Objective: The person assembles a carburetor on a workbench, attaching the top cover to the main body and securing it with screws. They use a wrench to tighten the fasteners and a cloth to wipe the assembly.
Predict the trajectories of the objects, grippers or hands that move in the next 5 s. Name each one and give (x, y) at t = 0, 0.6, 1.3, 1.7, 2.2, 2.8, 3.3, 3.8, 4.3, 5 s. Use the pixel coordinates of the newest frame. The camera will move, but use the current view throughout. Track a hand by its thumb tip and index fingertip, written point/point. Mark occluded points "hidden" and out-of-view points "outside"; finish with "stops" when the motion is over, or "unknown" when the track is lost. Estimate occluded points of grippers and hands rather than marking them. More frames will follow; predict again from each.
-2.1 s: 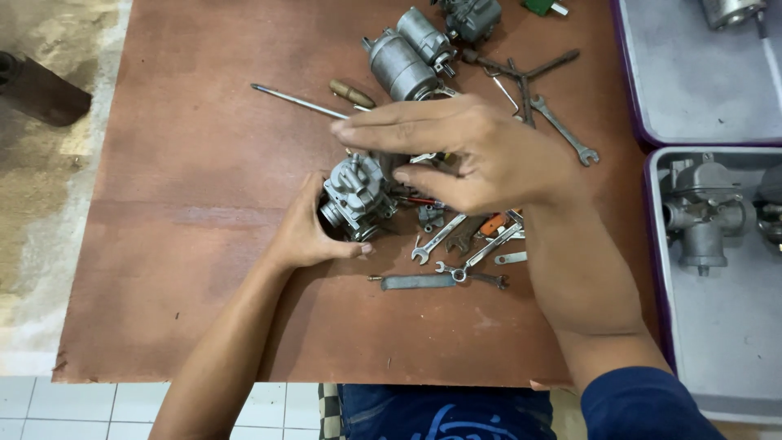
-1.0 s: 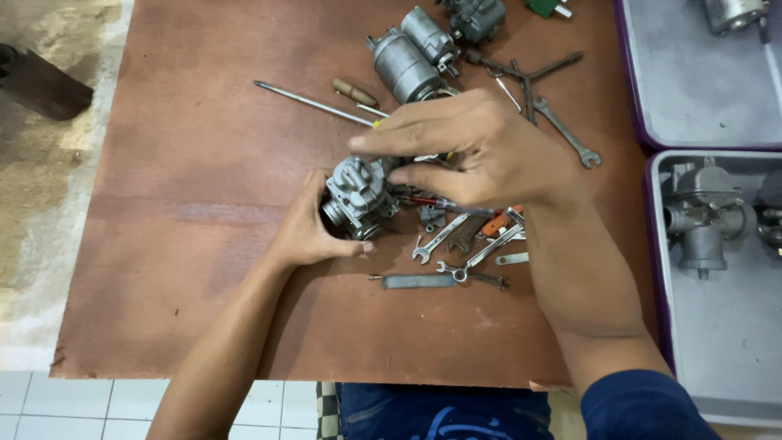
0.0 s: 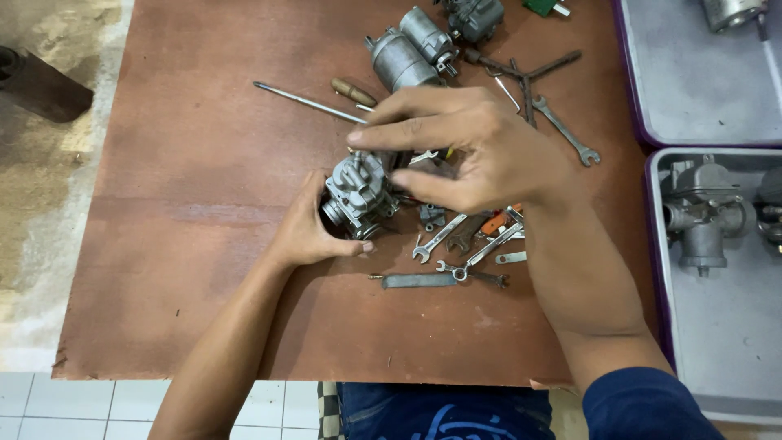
short dark-handled screwdriver: (391, 164) (392, 171) (396, 173) (398, 160) (398, 161) (411, 104) (415, 94) (412, 105) (408, 110) (387, 133)
left hand: (365, 249)/(345, 188) (365, 248)/(344, 185) (362, 248)/(344, 182) (364, 248)/(345, 183) (364, 249)/(344, 184) (350, 246)/(346, 157) (337, 223)/(335, 145) (323, 215)/(340, 152) stops
right hand: (403, 176)/(360, 145) (410, 182)/(357, 155) (390, 200)/(361, 160) (395, 183)/(358, 134) (385, 189)/(356, 133) (404, 123)/(393, 66) (402, 108)/(391, 61) (399, 121)/(390, 77) (397, 131)/(382, 90) (392, 156)/(363, 106)

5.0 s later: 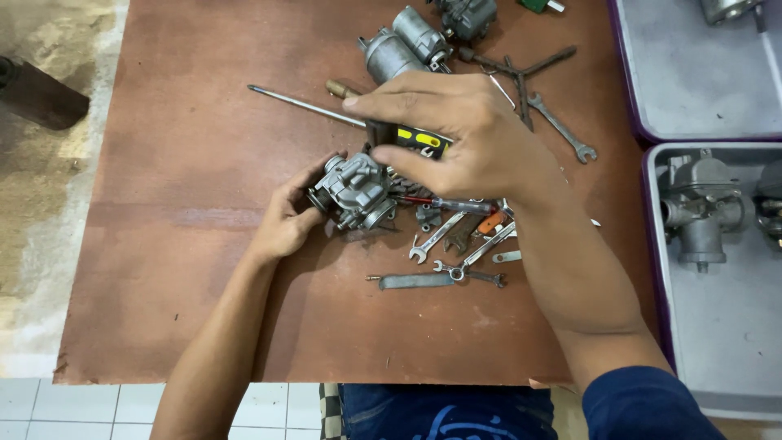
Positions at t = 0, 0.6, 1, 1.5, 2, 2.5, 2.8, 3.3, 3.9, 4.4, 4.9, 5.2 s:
short dark-handled screwdriver: (378, 134) (376, 138) (372, 144) (384, 142) (380, 158) (386, 159) (388, 159) (389, 154) (383, 151) stops
left hand: (321, 216)/(339, 159) (336, 205)/(334, 162) (327, 178)/(334, 169) (333, 190)/(338, 166) stops
right hand: (385, 157)/(353, 109) (384, 154)/(349, 119) (382, 159)/(346, 126) (387, 167)/(365, 124) (373, 179)/(346, 140) (370, 177)/(350, 141) (368, 180)/(354, 142) (368, 173)/(354, 136) (385, 171)/(344, 119) (386, 170)/(344, 129) (387, 172)/(341, 131) (376, 167)/(342, 133)

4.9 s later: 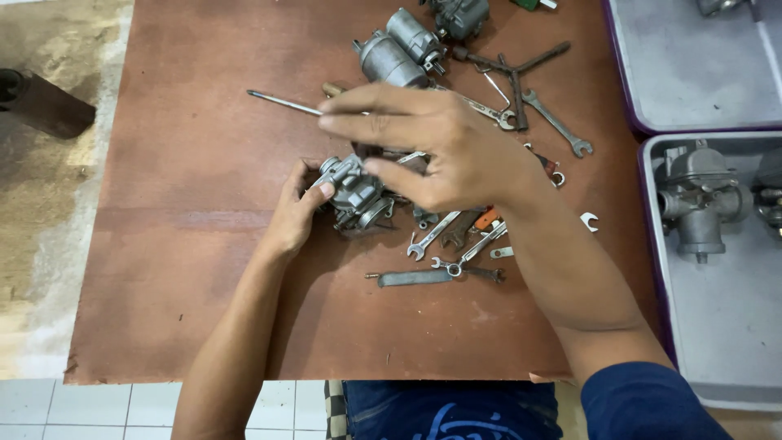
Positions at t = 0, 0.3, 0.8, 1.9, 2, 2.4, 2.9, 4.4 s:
silver carburetor: (356, 192) (355, 192) (356, 191) (356, 192) (356, 191) (356, 191) (356, 190) (356, 209)
short dark-handled screwdriver: (367, 149) (365, 146) (368, 146) (379, 143) (371, 143) (375, 147) (373, 149) (342, 189)
right hand: (376, 165)/(327, 125) (364, 160)/(327, 127) (365, 168)/(330, 126) (356, 161)/(341, 121) (381, 161)/(330, 109) (352, 167)/(337, 128) (380, 173)/(350, 149) (348, 203)/(306, 174)

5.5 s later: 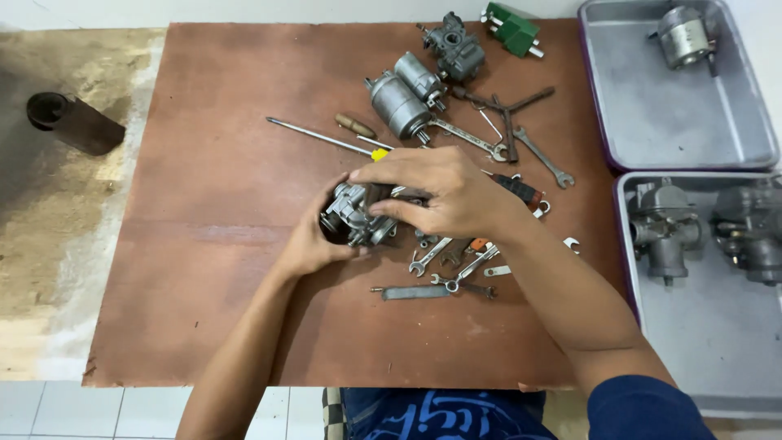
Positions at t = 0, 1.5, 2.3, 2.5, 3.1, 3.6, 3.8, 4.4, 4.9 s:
silver carburetor: (357, 214) (363, 216) (362, 220) (364, 221) (361, 230) (366, 235) (369, 238) stops
short dark-handled screwdriver: (378, 194) (448, 199) (445, 199) (447, 198) (437, 203) (431, 211) (431, 208) (437, 217) (441, 220)
left hand: (362, 256)/(348, 171) (351, 235)/(348, 213) (355, 230)/(358, 197) (353, 233)/(355, 203) (358, 233)/(387, 208) (371, 239)/(395, 213) (378, 240)/(397, 216) stops
right hand: (372, 208)/(355, 179) (451, 206)/(455, 183) (445, 209)/(446, 186) (450, 208)/(448, 186) (450, 205)/(445, 192) (445, 219)/(434, 209) (441, 215)/(431, 204) (462, 218)/(448, 209) (449, 226)/(440, 206)

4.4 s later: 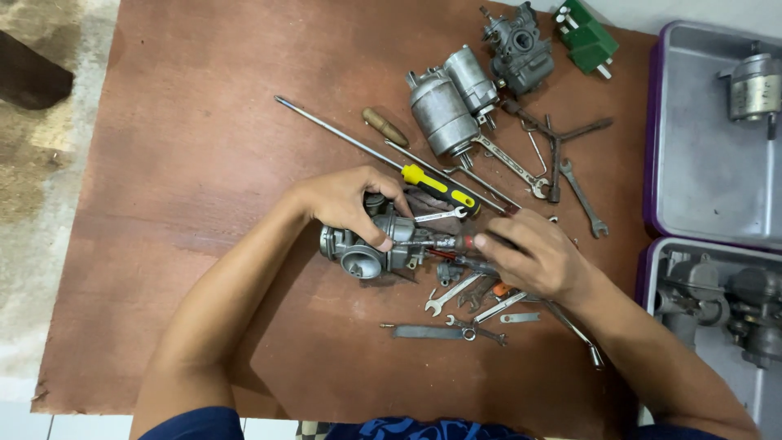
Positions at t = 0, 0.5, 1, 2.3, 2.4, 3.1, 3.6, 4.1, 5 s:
short dark-handled screwdriver: (462, 242) (467, 248) (455, 246) (465, 256) (464, 259) (455, 267) (445, 263) (436, 264) (453, 276)
left hand: (384, 251)/(407, 221) (384, 251)/(405, 221) (388, 253)/(411, 222) (384, 257)/(409, 229) (385, 256)/(408, 229) (383, 277)/(412, 217) (388, 279)/(397, 227) (387, 284)/(396, 241) (385, 283)/(395, 242)
right hand: (490, 250)/(477, 237) (475, 257)/(470, 232) (473, 252)/(471, 239) (453, 268)/(449, 254) (450, 276)/(445, 240) (452, 271)/(444, 255) (448, 268)/(438, 253) (452, 271)/(431, 262) (442, 281)/(427, 263)

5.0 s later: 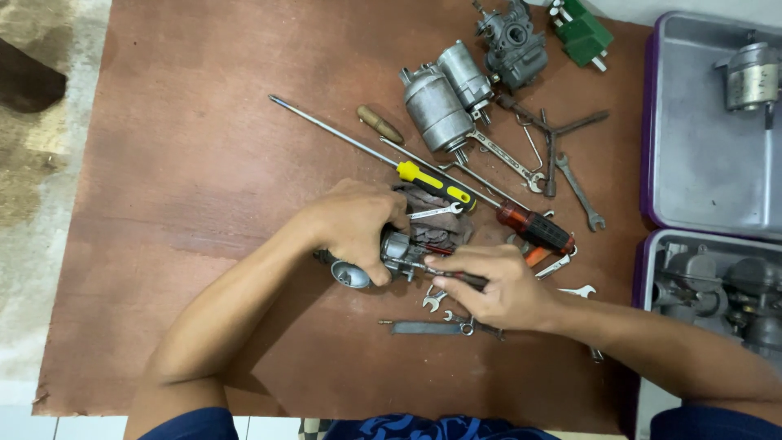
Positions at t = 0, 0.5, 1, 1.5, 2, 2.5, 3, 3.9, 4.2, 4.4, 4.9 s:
silver carburetor: (369, 254) (371, 257) (371, 256) (368, 257) (368, 256) (369, 255) (368, 255) (374, 253) (378, 254) (384, 260) (388, 258)
short dark-handled screwdriver: (452, 275) (455, 278) (428, 267) (431, 273) (449, 274) (426, 267) (427, 270) (456, 279) (465, 278) (450, 239) (425, 242)
left hand: (384, 283)/(394, 242) (385, 283)/(394, 245) (389, 283)/(393, 245) (385, 282)/(393, 245) (387, 282)/(395, 245) (387, 282)/(393, 245) (385, 281)/(388, 245) (387, 282)/(391, 234) (383, 281)/(415, 181) (387, 286)/(410, 172) (376, 315)/(403, 178)
right hand: (441, 281)/(426, 263) (444, 282)/(441, 269) (456, 279)/(433, 265) (441, 285)/(427, 267) (438, 291)/(430, 267) (443, 277)/(436, 258) (441, 279)/(431, 261) (442, 280)/(435, 270) (453, 286)/(445, 270) (432, 255)/(437, 228) (408, 258)/(417, 237)

